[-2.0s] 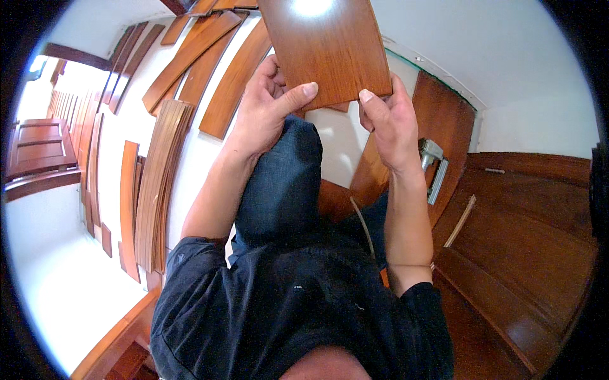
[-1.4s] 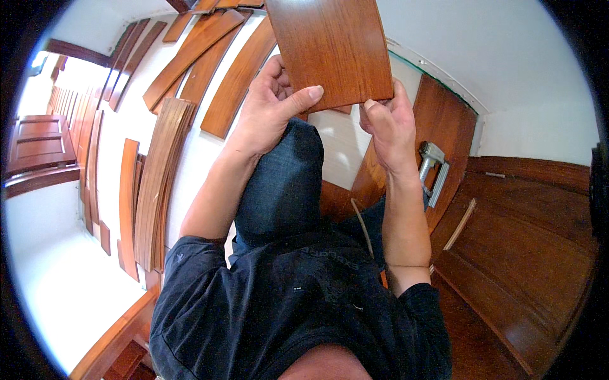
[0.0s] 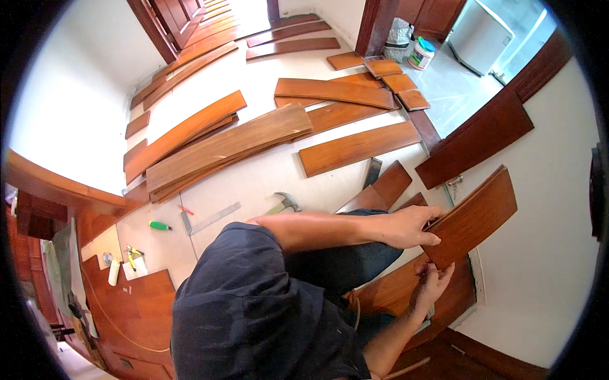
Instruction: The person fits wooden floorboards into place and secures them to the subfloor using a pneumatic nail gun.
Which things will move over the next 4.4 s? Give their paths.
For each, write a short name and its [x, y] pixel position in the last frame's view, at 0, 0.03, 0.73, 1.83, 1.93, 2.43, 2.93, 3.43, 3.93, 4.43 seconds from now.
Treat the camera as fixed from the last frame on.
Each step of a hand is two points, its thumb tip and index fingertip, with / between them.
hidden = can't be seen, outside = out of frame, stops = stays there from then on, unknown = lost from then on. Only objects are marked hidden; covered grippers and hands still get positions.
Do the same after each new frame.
short wooden floorboard piece: [471, 218] [469, 219] [456, 254] [393, 271] [393, 271] [392, 273] [390, 273] [389, 272] [387, 270] [384, 270]
left hand: [438, 241]/[443, 222] [437, 242]/[442, 223] [440, 241]/[442, 232] [433, 249]/[439, 243] stops
right hand: [436, 262]/[446, 251] [436, 264]/[444, 251] [432, 279]/[438, 265] [386, 281]/[383, 282] [385, 282]/[383, 283] [386, 282]/[385, 283] [385, 281]/[384, 280] stops

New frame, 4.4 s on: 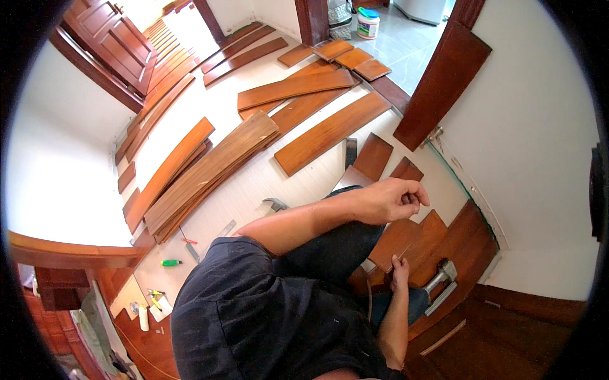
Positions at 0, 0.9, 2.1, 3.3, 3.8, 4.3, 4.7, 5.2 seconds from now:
short wooden floorboard piece: [394, 244] [395, 243] [397, 232] [386, 211] stops
short reddish floorboard piece: [353, 180] [353, 180] [353, 180] [375, 153] [369, 152] [354, 176] [318, 160] [321, 158]
short reddish floorboard piece: [373, 156] [373, 156] [373, 156] [373, 144] [370, 155] [355, 190] [320, 173] [323, 171]
thin beige air hose: [369, 296] [369, 296] [369, 296] [369, 296] [390, 283] [424, 298] [440, 319] [447, 318]
left hand: [419, 210]/[424, 202] [395, 190]/[408, 191] [323, 196]/[328, 189] [378, 161]/[368, 153] [368, 171]/[364, 149] [341, 189]/[348, 177] [312, 176]/[313, 162] [314, 177]/[315, 162]
right hand: [396, 255]/[394, 256] [391, 256]/[392, 257] [388, 260]/[387, 260] [362, 270]/[367, 264] [396, 294]/[398, 290] [438, 310]/[440, 308] [447, 332]/[449, 331] [453, 330]/[456, 327]

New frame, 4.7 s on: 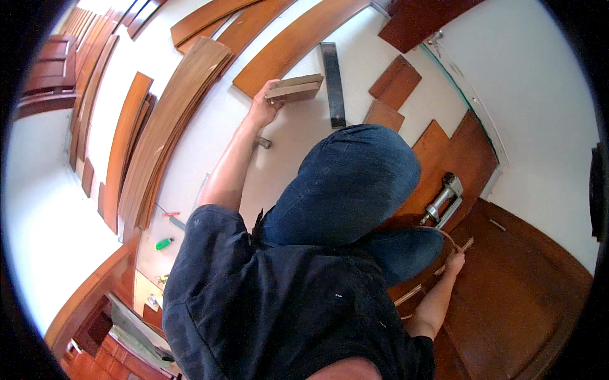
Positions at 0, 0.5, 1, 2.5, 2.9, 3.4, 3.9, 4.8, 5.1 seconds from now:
short reddish floorboard piece: [294, 83] [297, 77] [291, 79] [447, 111] [445, 112] [448, 112] [449, 112] [449, 119] [449, 119]
short reddish floorboard piece: [295, 93] [298, 89] hidden hidden hidden hidden hidden hidden [299, 109]
thin beige air hose: [447, 237] [454, 236] [441, 233] [465, 206] stops
left hand: [285, 98]/[283, 81] [288, 99]/[286, 81] [279, 81]/[274, 83] [443, 106]/[434, 101] [440, 109]/[426, 98] [441, 107]/[430, 96] [448, 118]/[444, 110] [422, 147]/[425, 134] [423, 144]/[432, 133]
right hand: [454, 248]/[456, 246] [459, 246]/[462, 241] [445, 239]/[462, 225] [467, 148]/[475, 155] [466, 150]/[475, 156] unknown

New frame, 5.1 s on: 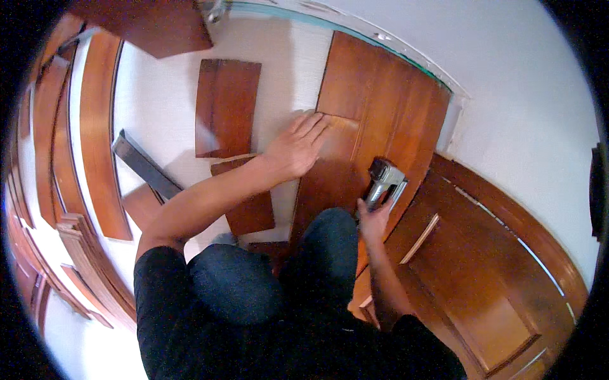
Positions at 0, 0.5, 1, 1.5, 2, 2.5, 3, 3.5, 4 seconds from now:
silver pneumatic nail gun: [383, 185] [407, 151] [302, 96] [311, 102] [320, 107] [329, 107] [291, 203] [159, 300] [211, 137]
left hand: [319, 153]/[327, 127] [337, 145]/[343, 119] [355, 153]/[361, 122] [358, 154]/[366, 128] [355, 171]/[362, 140] [358, 176]/[364, 145] [267, 269]/[273, 226] [179, 258]/[178, 243] [231, 282]/[230, 282]
right hand: [361, 201]/[394, 195] [408, 178]/[416, 156] [353, 98]/[345, 80] [355, 104]/[346, 86] [364, 107]/[351, 91] [372, 107]/[357, 84] [361, 193]/[351, 187] [228, 267]/[211, 249] [216, 104]/[213, 116]

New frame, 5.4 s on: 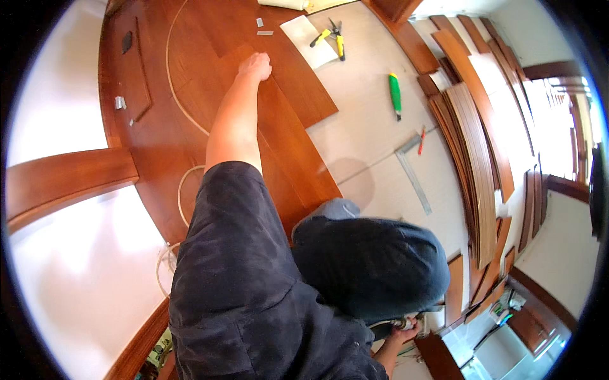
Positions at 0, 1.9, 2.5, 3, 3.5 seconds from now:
silver pneumatic nail gun: [404, 321] [401, 342] [409, 363] [405, 371] [408, 370]
silver nail strips: [263, 28] [342, 57] [460, 367] [434, 370] [434, 364]
left hand: [266, 65]/[266, 61] [332, 61]/[332, 57] [457, 338]/[457, 332] [431, 350]/[428, 343] [428, 343]/[430, 332]
right hand: [420, 322]/[414, 321] [405, 349]/[398, 349] [401, 375]/[417, 360] [398, 375]/[399, 371] [401, 372]/[398, 368]

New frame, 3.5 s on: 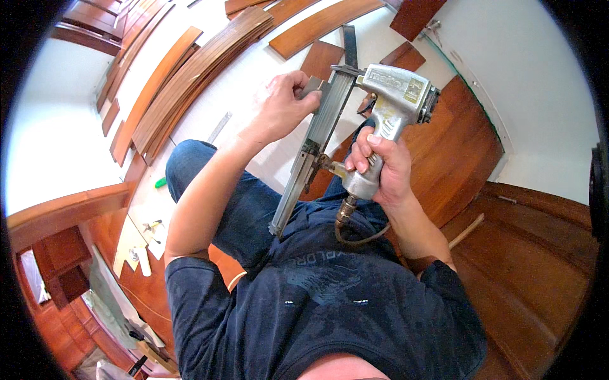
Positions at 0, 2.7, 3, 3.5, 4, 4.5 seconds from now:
silver pneumatic nail gun: [373, 119] [398, 102] [438, 97] [465, 135] [493, 152] [522, 161]
left hand: [319, 96]/[304, 99] [288, 159]/[289, 130] [364, 91]/[353, 51] [376, 57]/[376, 50] [429, 176]/[440, 161] [479, 227]/[493, 206]
right hand: [374, 135]/[368, 143] [416, 114]/[402, 89] [447, 112]/[434, 132] [463, 144]/[460, 147] [491, 160]/[492, 156] [526, 171]/[519, 165]

